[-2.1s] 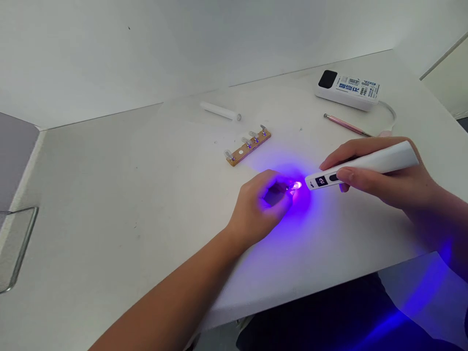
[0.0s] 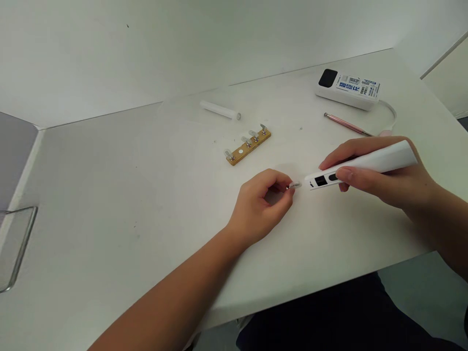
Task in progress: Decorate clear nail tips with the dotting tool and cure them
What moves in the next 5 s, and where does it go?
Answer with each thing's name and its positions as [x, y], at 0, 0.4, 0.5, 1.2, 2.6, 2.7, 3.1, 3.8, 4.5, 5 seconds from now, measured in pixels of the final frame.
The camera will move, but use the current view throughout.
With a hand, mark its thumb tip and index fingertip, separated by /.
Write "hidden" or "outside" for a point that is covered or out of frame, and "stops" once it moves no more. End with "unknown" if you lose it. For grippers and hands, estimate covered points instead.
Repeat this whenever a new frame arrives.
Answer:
white UV curing pen: [361, 165] [361, 165] [361, 165] [361, 165] [361, 166] [361, 166] [353, 163] [319, 155] [306, 157] hidden
clear nail tip on metal stand: [294, 185] [294, 185] [294, 185] [294, 185] [294, 186] [294, 186] [283, 178] [219, 136] [218, 141] [275, 169]
left hand: [290, 189]/[291, 192] [289, 190]/[291, 192] [290, 190]/[291, 192] [289, 190]/[291, 192] [290, 190]/[290, 192] [289, 190]/[291, 192] [283, 184]/[282, 185] [219, 140]/[213, 140] [223, 143]/[218, 144] [281, 170]/[278, 167]
right hand: [329, 174]/[328, 180] [329, 173]/[329, 180] [330, 173]/[329, 180] [329, 172]/[328, 180] [328, 174]/[328, 180] [327, 173]/[328, 181] [327, 171]/[324, 165] [314, 166]/[313, 157] [305, 156]/[302, 143] [277, 184]/[264, 177]

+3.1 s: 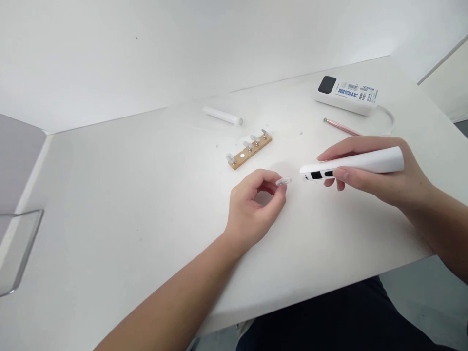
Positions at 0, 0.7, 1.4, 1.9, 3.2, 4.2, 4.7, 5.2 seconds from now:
white UV curing pen: [352, 166] [319, 158] [307, 160] hidden [312, 162] stops
clear nail tip on metal stand: [284, 181] [221, 140] [221, 145] [276, 171] [245, 156] [237, 159] [225, 154] [235, 148]
clear nail tip on metal stand: [230, 159] [230, 159] [230, 159] [230, 159] [230, 159] [211, 156] [213, 156] [222, 159]
wooden nail tip holder: [251, 151] [251, 151] [251, 151] [251, 151] [253, 150] [239, 137] [244, 137] [250, 136]
left hand: [284, 186]/[283, 188] [221, 144]/[216, 145] [225, 147]/[221, 148] [282, 173]/[278, 170] [244, 166]/[223, 135] [226, 164]/[192, 162] [229, 169]/[195, 169] [235, 168]/[202, 171]
right hand: [327, 174]/[323, 168] [314, 169]/[313, 161] [306, 159]/[303, 146] [278, 187]/[265, 180] [239, 157]/[241, 146] [232, 151]/[235, 147] [227, 161]/[230, 160] [233, 153]/[234, 156]

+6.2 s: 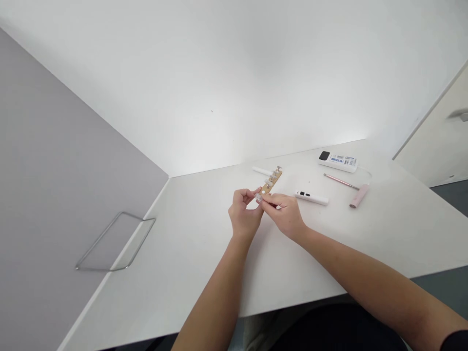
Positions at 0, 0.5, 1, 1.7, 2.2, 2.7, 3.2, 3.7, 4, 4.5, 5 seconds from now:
clear nail tip on metal stand: [259, 199] [261, 202] [257, 207] [266, 191] [265, 191] [267, 196] [283, 202] [289, 203] [285, 201] [285, 204] [287, 206]
pink dotting tool: [341, 181] [341, 181] [341, 181] [341, 181] [341, 181] [341, 181] [339, 181] [336, 169] [332, 164] [324, 185] [318, 198]
left hand: [267, 196]/[252, 198] [261, 195]/[245, 198] [257, 207]/[252, 195] [268, 197]/[270, 194] [269, 197]/[267, 192] [269, 197]/[268, 198] [285, 201]/[283, 204] [290, 204]/[287, 202] [289, 200]/[285, 197] [288, 199]/[289, 202] [291, 203]/[293, 204]
right hand: [259, 200]/[253, 205] [261, 203]/[256, 207] [259, 210]/[255, 210] [266, 194]/[267, 193] [268, 195]/[266, 193] [302, 179]/[295, 181] [332, 186]/[336, 182] [337, 174]/[332, 165] [335, 167]/[322, 165] [317, 177]/[309, 187] [303, 202]/[299, 195]

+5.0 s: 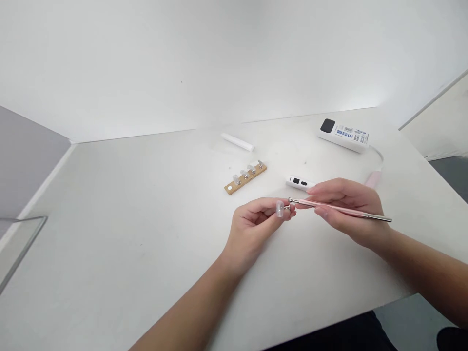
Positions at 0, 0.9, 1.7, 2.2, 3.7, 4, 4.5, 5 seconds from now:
pink dotting tool: [340, 210] [333, 216] [332, 218] [332, 218] [333, 213] stops
right hand: [310, 210]/[308, 200] [307, 220]/[300, 213] [308, 227]/[300, 216] [307, 227]/[301, 216] [308, 217]/[302, 211] stops

